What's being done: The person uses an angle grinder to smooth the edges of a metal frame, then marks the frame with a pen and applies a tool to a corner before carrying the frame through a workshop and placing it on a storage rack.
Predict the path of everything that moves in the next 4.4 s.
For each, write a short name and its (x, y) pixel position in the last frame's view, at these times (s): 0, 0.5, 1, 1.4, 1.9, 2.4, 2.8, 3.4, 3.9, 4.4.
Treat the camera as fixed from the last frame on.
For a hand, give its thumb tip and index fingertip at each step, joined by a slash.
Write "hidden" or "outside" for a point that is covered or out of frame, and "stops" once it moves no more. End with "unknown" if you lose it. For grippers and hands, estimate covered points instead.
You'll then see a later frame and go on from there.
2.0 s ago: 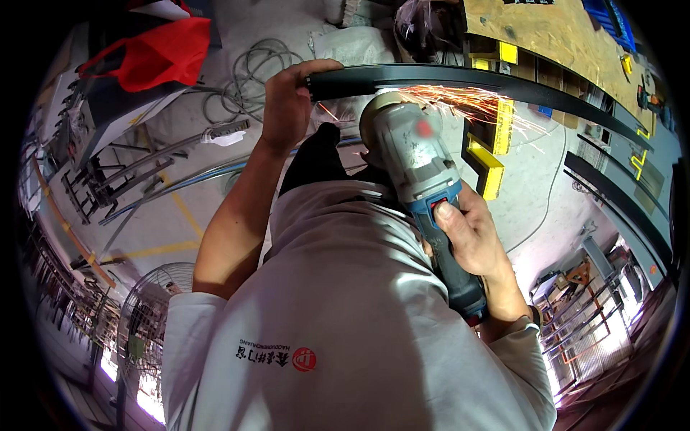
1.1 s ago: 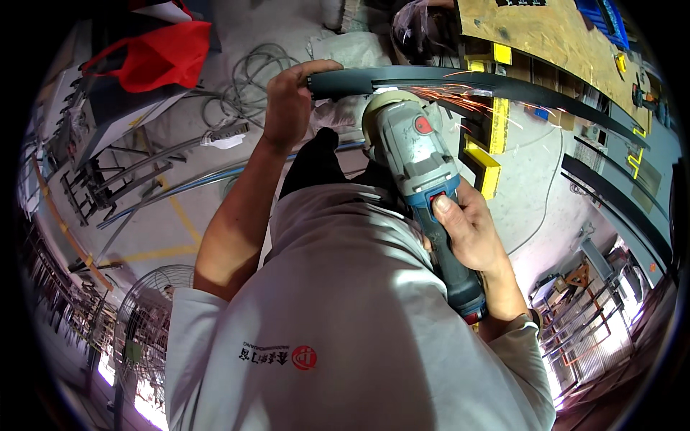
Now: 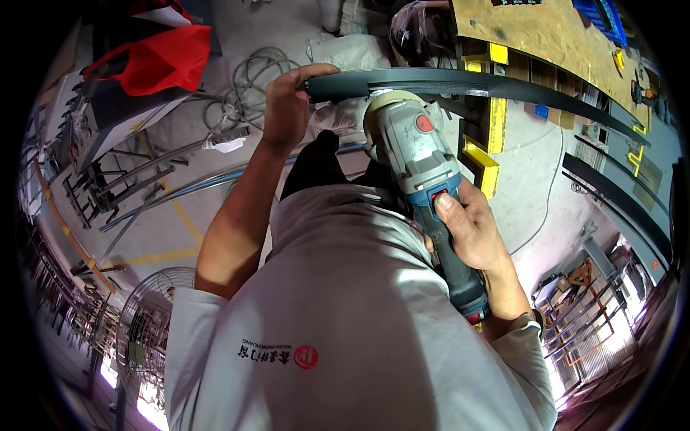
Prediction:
blue and grey angle grinder: (433, 193) (423, 196) (472, 233) (530, 267) (573, 278) (628, 229) (669, 212) hidden hidden hidden
long black metal frame profile: (480, 83) (477, 83) (502, 86) (530, 81) (551, 66) (611, 121) (622, 122) stops
left hand: (297, 78)/(331, 74) (306, 78)/(327, 75) (310, 83)/(325, 69) (273, 45)/(299, 50) (221, 75)/(231, 65) (586, 116)/(587, 116) (620, 132)/(621, 127) (615, 130)/(614, 123) (623, 152)/(622, 147) (627, 146)/(626, 142)
right hand: (437, 197)/(423, 193) (424, 199)/(416, 196) (476, 237)/(462, 219) (532, 272)/(515, 249) (574, 280)/(564, 265) (625, 235)/(617, 217) (663, 216)/(661, 202) unknown

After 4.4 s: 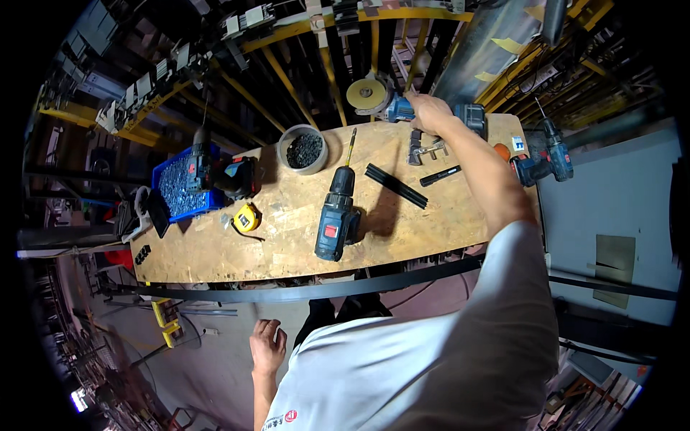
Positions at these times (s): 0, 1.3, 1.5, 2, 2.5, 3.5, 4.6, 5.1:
blue and grey angle grinder: (410, 109) (409, 136) stops
long black metal frame profile: (345, 288) (268, 287) (239, 281) (230, 279) (233, 280) (263, 284) (341, 285) (341, 285)
left hand: (280, 331)/(279, 324) (236, 294)/(230, 293) (196, 274)/(193, 275) (144, 274)/(147, 274) (150, 282)/(152, 280) (185, 274)/(190, 276) (241, 199)/(238, 200) (212, 211)/(210, 210)
right hand: (415, 121)/(410, 99) (484, 173)/(499, 161) (307, 292)/(310, 279) (251, 304)/(246, 287) (253, 305)/(247, 290) (246, 313)/(233, 292) (287, 324)/(282, 304) (410, 303)/(417, 280)

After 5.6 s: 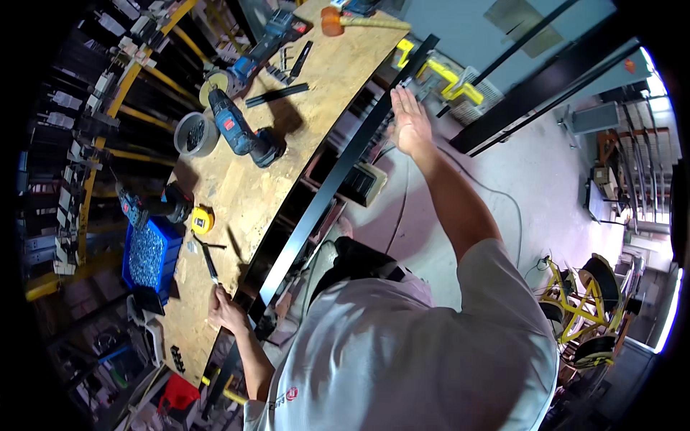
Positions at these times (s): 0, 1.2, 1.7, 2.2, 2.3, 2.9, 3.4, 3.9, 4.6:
long black metal frame profile: (329, 189) (344, 161) (339, 171) (349, 160) stops
black marker pen: (210, 264) (290, 163) (286, 168) (288, 173) (287, 174) (290, 170) (292, 168) (290, 169) (318, 151)
left hand: (216, 287)/(221, 283) (297, 181)/(299, 181) (294, 187)/(293, 186) (294, 191)/(294, 190) (293, 193)/(293, 192) (295, 190)/(299, 190) (295, 188)/(304, 187) (293, 190)/(304, 192) (319, 177)/(320, 176)
right hand: (394, 125)/(396, 93) (387, 80)/(389, 71) (390, 93)/(387, 86) (413, 62)/(404, 57) (416, 58)/(405, 51) (420, 54)/(424, 46) (420, 49)/(427, 44) (425, 32)/(435, 32) (376, 123)/(368, 128)

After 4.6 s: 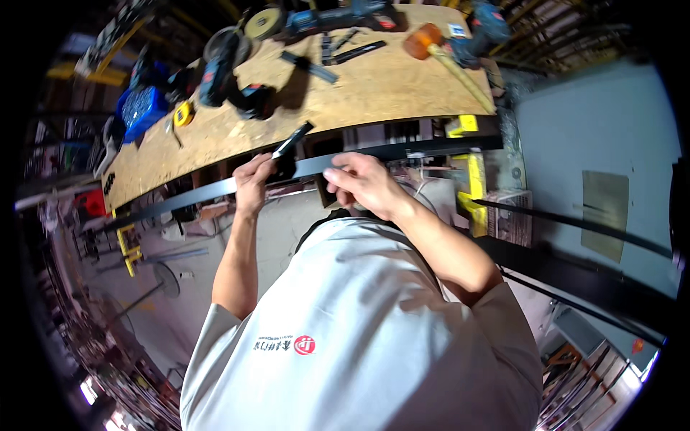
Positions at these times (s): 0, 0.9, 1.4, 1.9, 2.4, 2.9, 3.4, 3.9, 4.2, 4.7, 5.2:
black marker pen: (291, 141) (388, 134) (449, 172) (443, 172) (442, 171) (440, 170) (446, 170) (498, 169) (493, 165) (492, 166) (512, 169)
left hand: (270, 163)/(275, 161) (285, 174)/(286, 173) (278, 150)/(275, 153) (276, 152)/(274, 153) unknown
right hand: (334, 168)/(334, 163) (384, 129)/(383, 131) (437, 170)/(440, 165) (430, 167)/(432, 167) (431, 165)/(431, 167) (429, 166)/(429, 167) (434, 164)/(435, 168) (490, 161)/(488, 166) (485, 158)/(485, 162) (484, 160)/(485, 163) (505, 160)/(505, 162)

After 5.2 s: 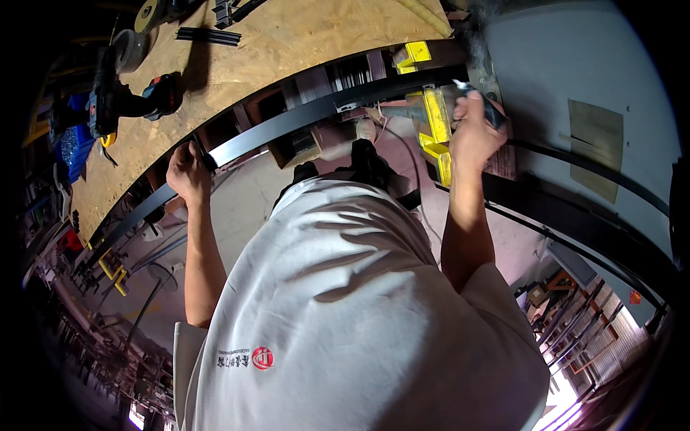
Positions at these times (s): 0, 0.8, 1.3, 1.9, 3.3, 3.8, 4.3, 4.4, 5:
black marker pen: (483, 106) (208, 131) (205, 137) (207, 132) (193, 140) (349, 132) (365, 128) (363, 128) (357, 127)
left hand: (192, 142)/(193, 146) (205, 155)/(205, 150) (208, 157)/(207, 151) (211, 158)/(209, 154) (212, 159)/(209, 154) (222, 152)/(212, 142) stops
right hand: (473, 95)/(472, 97) (199, 141)/(202, 137) (198, 141)/(202, 144) (198, 143)/(204, 142) (185, 141)/(195, 139) (345, 140)/(348, 136) (359, 133)/(368, 114) (357, 133)/(364, 114) (352, 130)/(356, 112)

